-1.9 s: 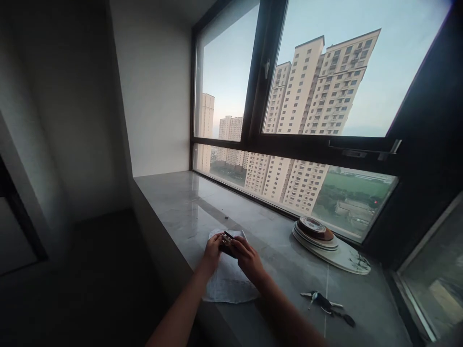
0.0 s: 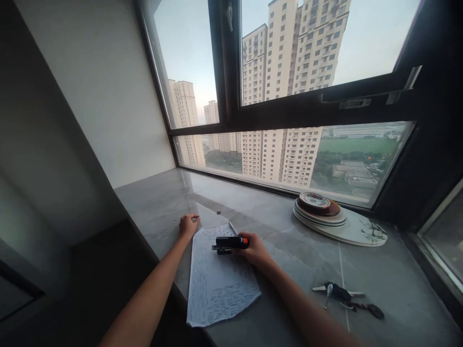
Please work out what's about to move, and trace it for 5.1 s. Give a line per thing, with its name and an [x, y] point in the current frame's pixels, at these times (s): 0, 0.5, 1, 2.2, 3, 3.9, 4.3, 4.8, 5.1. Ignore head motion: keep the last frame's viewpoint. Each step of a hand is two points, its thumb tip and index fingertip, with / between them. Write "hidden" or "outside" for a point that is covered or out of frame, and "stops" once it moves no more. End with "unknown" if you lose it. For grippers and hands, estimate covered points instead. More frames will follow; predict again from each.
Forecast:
black stapler with orange button: [231, 245] [231, 244] [231, 244] [234, 239] [235, 238] [239, 236] [237, 236] [235, 240] [234, 240]
small strip of metal staples: [195, 219] [200, 218] [205, 218] [216, 238] [217, 238] [218, 239] [212, 235] [218, 238] hidden
left hand: [201, 219]/[203, 216] [233, 216]/[234, 211] [204, 220]/[209, 216] [218, 236]/[220, 234] [217, 237]/[219, 235] [215, 239]/[216, 236] [213, 237]/[212, 232] [219, 241]/[219, 236] [219, 239]/[220, 235]
right hand: [234, 251]/[236, 247] [233, 252]/[236, 247] [234, 252]/[236, 247] [235, 245]/[237, 241] [236, 244]/[238, 239] [239, 242]/[240, 237] [237, 244]/[239, 239] [235, 247]/[239, 243] [235, 246]/[238, 243]

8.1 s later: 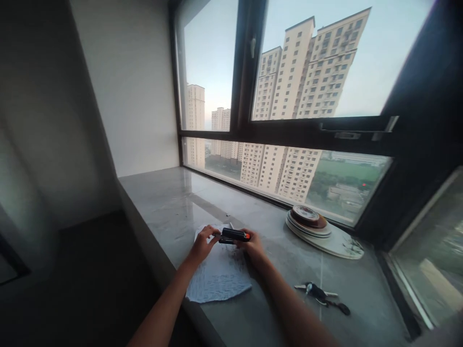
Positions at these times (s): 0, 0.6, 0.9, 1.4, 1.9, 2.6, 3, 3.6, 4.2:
black stapler with orange button: [234, 236] [234, 236] [234, 236] [235, 236] [237, 235] [233, 252] [231, 242] [246, 235] [248, 235]
left hand: [219, 236]/[221, 235] [220, 235]/[220, 235] [219, 234]/[220, 234] [219, 235]/[220, 234] [218, 234]/[221, 230] [225, 253]/[227, 238] [214, 232]/[217, 231] [219, 245]/[228, 238] [233, 251]/[238, 240]
right hand: [235, 242]/[235, 237] [234, 241]/[235, 237] [235, 241]/[236, 237] [236, 242]/[236, 236] [237, 240]/[238, 236] [234, 257]/[232, 248] [231, 246]/[232, 242] [249, 239]/[243, 227] [248, 235]/[245, 227]

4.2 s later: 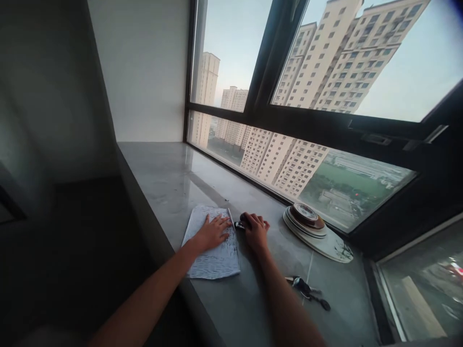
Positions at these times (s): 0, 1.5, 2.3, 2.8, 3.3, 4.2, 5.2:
black stapler with orange button: [245, 223] [244, 222] [245, 223] [244, 223] [243, 220] [228, 225] [219, 222]
left hand: [229, 235]/[234, 225] [231, 239]/[240, 233] [229, 239]/[238, 233] [227, 241]/[236, 233] [228, 239]/[237, 233] [208, 215]/[214, 217] [202, 208]/[208, 210]
right hand: [246, 222]/[244, 214] [242, 220]/[238, 216] [240, 219]/[235, 215] [238, 222]/[232, 219] [240, 223]/[237, 215] [224, 226]/[225, 220] [226, 228]/[217, 221]

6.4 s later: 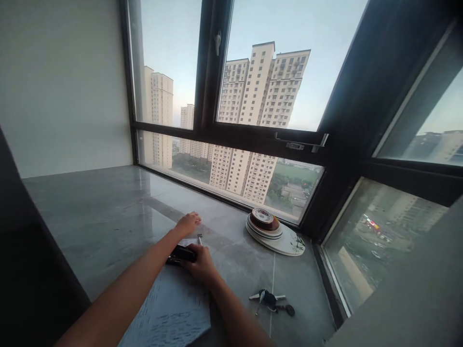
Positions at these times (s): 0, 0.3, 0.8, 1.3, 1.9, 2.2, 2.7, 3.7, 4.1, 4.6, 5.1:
black stapler with orange button: [184, 255] [181, 257] [182, 257] [181, 258] [180, 260] [181, 258] [185, 258] [185, 259] [185, 258] [188, 256] [198, 258]
left hand: [200, 228]/[201, 227] [172, 237]/[177, 236] [149, 245]/[152, 240] [165, 256]/[171, 251] [165, 259]/[173, 248] [166, 259]/[171, 250] [167, 265]/[171, 256] [166, 265]/[170, 261] [166, 261]/[169, 258] [168, 263]/[171, 261] [170, 268]/[173, 261]
right hand: [182, 263]/[183, 259] [182, 263]/[182, 259] [183, 264]/[181, 259] [182, 264]/[180, 259] [181, 267]/[179, 258] [182, 265]/[181, 257] [183, 266]/[183, 258] [184, 266]/[185, 256] [184, 265]/[186, 256] [188, 262]/[190, 253] [198, 261]/[197, 251]

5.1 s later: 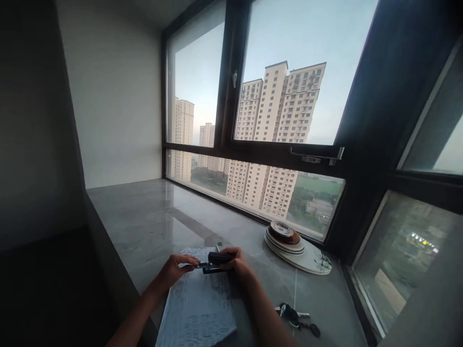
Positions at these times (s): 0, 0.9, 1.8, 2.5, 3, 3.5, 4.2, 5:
black stapler with orange button: [219, 261] [238, 253] [239, 273] [237, 281] [223, 274] [232, 281] [232, 282] [227, 252]
left hand: [195, 267]/[198, 262] [194, 266]/[196, 262] [219, 293]/[224, 268] [225, 305]/[224, 272] [224, 307]/[215, 262] [223, 300]/[219, 263] [209, 287]/[211, 257] [206, 275]/[203, 265]
right hand: [219, 264]/[218, 255] [231, 259]/[235, 250] [224, 261]/[239, 270] [220, 266]/[228, 278] [212, 270]/[211, 271] [205, 270]/[204, 267] [205, 268]/[202, 267] [229, 250]/[229, 247]

